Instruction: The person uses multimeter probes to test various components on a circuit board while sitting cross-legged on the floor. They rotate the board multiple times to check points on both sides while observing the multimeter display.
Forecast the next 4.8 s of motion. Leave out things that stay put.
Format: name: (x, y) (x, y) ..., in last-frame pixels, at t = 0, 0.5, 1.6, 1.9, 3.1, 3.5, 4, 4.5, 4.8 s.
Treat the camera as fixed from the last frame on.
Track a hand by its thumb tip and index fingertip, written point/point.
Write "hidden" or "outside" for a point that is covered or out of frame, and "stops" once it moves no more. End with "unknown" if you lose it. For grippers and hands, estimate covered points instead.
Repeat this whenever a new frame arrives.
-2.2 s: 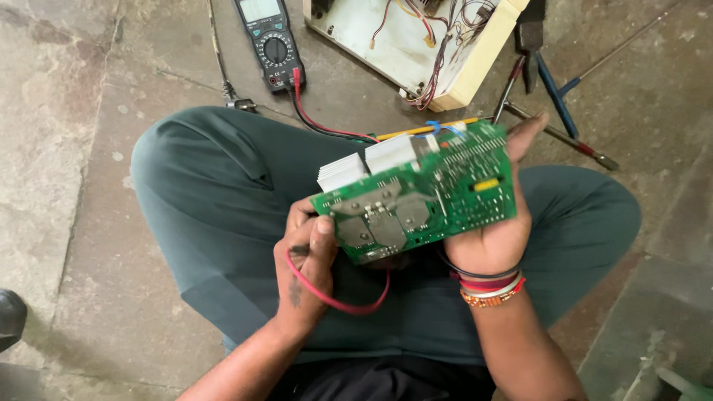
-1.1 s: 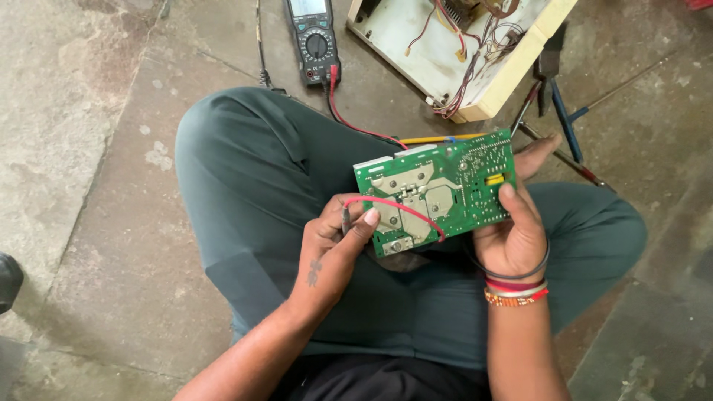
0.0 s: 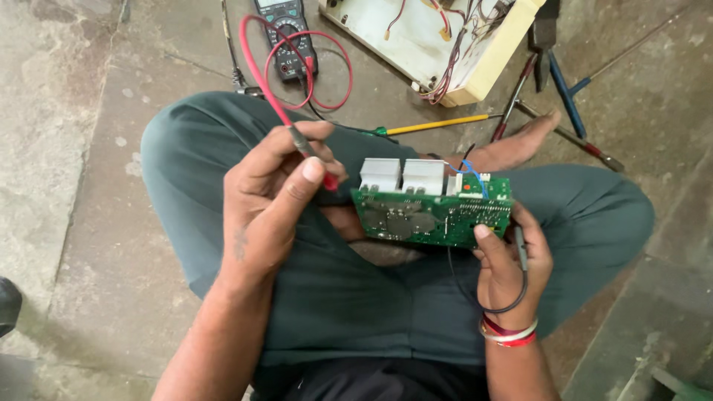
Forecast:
green circuit board with heat sinks: (432, 207) (440, 197) stops
red multimeter probe with lead: (313, 159) (365, 191) (371, 200) stops
black and grey multimeter probe with lead: (520, 245) (540, 222) (441, 254) (439, 253) (437, 255) (439, 258) (449, 255) stops
left hand: (318, 167)/(323, 129) (366, 200)/(369, 179) (366, 209)/(369, 196) stops
right hand: (483, 228)/(503, 198) (510, 202)/(534, 184) (419, 240)/(424, 227) (416, 241)/(421, 228) (414, 243)/(419, 231) (416, 243)/(422, 233) (431, 237)/(436, 232) stops

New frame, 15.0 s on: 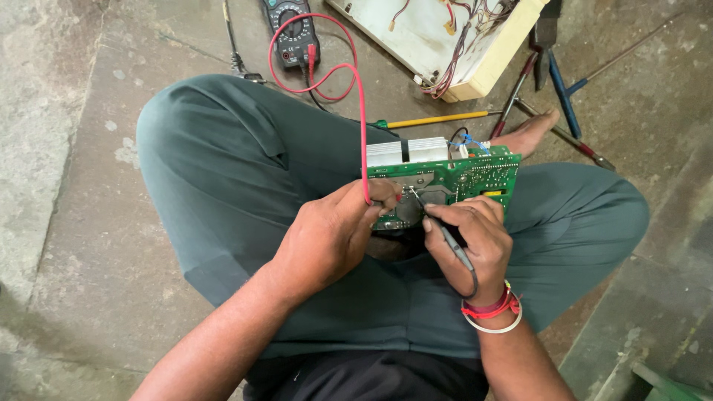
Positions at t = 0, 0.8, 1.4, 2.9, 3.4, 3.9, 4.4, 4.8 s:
green circuit board with heat sinks: (442, 186) (442, 186) (450, 187) (444, 193) (432, 216) (420, 194) (413, 193) (449, 200)
red multimeter probe with lead: (384, 200) (324, 181) (348, 189) (329, 193) (311, 254) (396, 163) (350, 164) (356, 142)
black and grey multimeter probe with lead: (449, 238) (595, 220) (544, 194) (582, 182) (492, 161) (467, 165) (434, 166) (500, 169)
left hand: (378, 210)/(387, 196) (328, 176)/(327, 153) (359, 178)/(368, 176) (361, 194)/(357, 179) (337, 246)/(335, 235) (399, 159)/(400, 128) (362, 144)/(369, 127) (379, 149)/(384, 132)
right hand: (427, 221)/(434, 208) (587, 195)/(585, 173) (526, 170)/(527, 148) (574, 160)/(554, 136) (479, 139)/(469, 122) (458, 148)/(446, 139) (395, 179)/(452, 116) (461, 210)/(487, 115)

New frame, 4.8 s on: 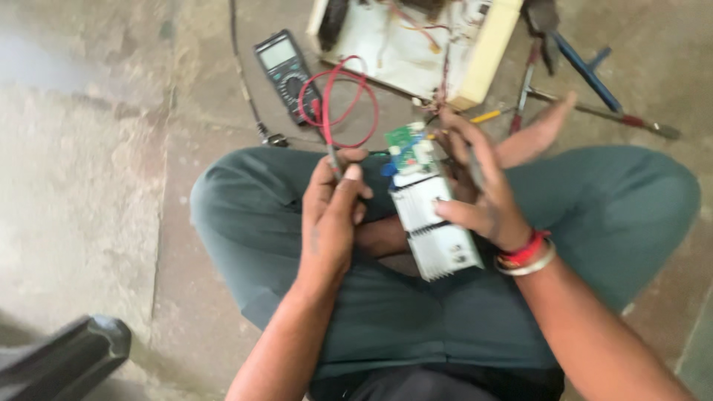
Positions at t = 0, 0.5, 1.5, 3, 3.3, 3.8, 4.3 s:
green circuit board with heat sinks: (431, 203) (425, 213) (379, 294) (387, 303) (390, 304) (388, 303) (394, 292)
red multimeter probe with lead: (338, 169) (336, 188) (370, 196) (396, 215) (398, 214) (394, 212) (377, 207)
black and grey multimeter probe with lead: (474, 165) (474, 169) (539, 202) (453, 283) (459, 278) (459, 276) (489, 227)
left hand: (356, 171)/(361, 156) (368, 187)/(361, 161) (324, 209)/(391, 197) (351, 224)/(410, 224) (356, 225)/(411, 220) (357, 218)/(412, 217) (353, 226)/(394, 216)
right hand: (441, 210)/(454, 119) (449, 220)/(454, 118) (519, 198)/(518, 136) (436, 294)/(427, 272) (444, 289)/(433, 268) (441, 289)/(434, 264) (461, 249)/(447, 238)

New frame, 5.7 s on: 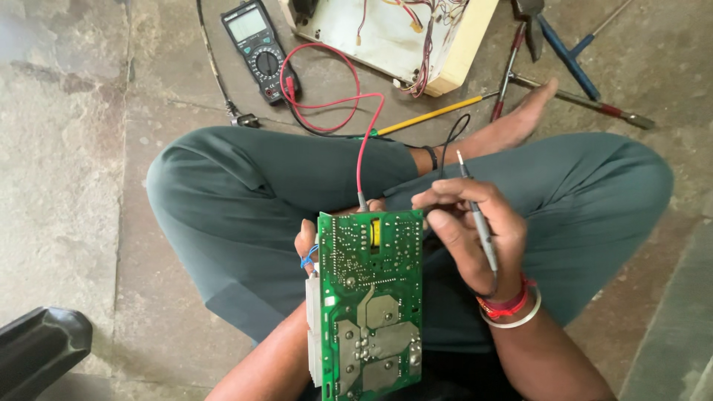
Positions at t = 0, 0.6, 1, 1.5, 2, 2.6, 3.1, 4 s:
green circuit board with heat sinks: (368, 303) (374, 314) (382, 321) (386, 322) (383, 320) (366, 295) (463, 247) (464, 247)
red multimeter probe with lead: (362, 203) (369, 232) (371, 257) (370, 260) (368, 258) (343, 226) (352, 205) (351, 214)
black and grey multimeter probe with lead: (478, 217) (479, 230) (491, 249) (496, 257) (492, 249) (455, 274) hidden hidden
left hand: (299, 239)/(375, 228) (312, 283)/(380, 240) (330, 340)/(392, 271) (329, 354)/(402, 275) (327, 352)/(402, 270) (340, 277)/(374, 211) (368, 207)/(376, 195) (383, 215)/(378, 196)
right hand: (436, 213)/(440, 185) (436, 246)/(443, 216) (447, 274)/(455, 248) (449, 282)/(467, 261) (452, 281)/(461, 254) (411, 338)/(438, 216) (486, 242)/(440, 200) (513, 221)/(448, 209)

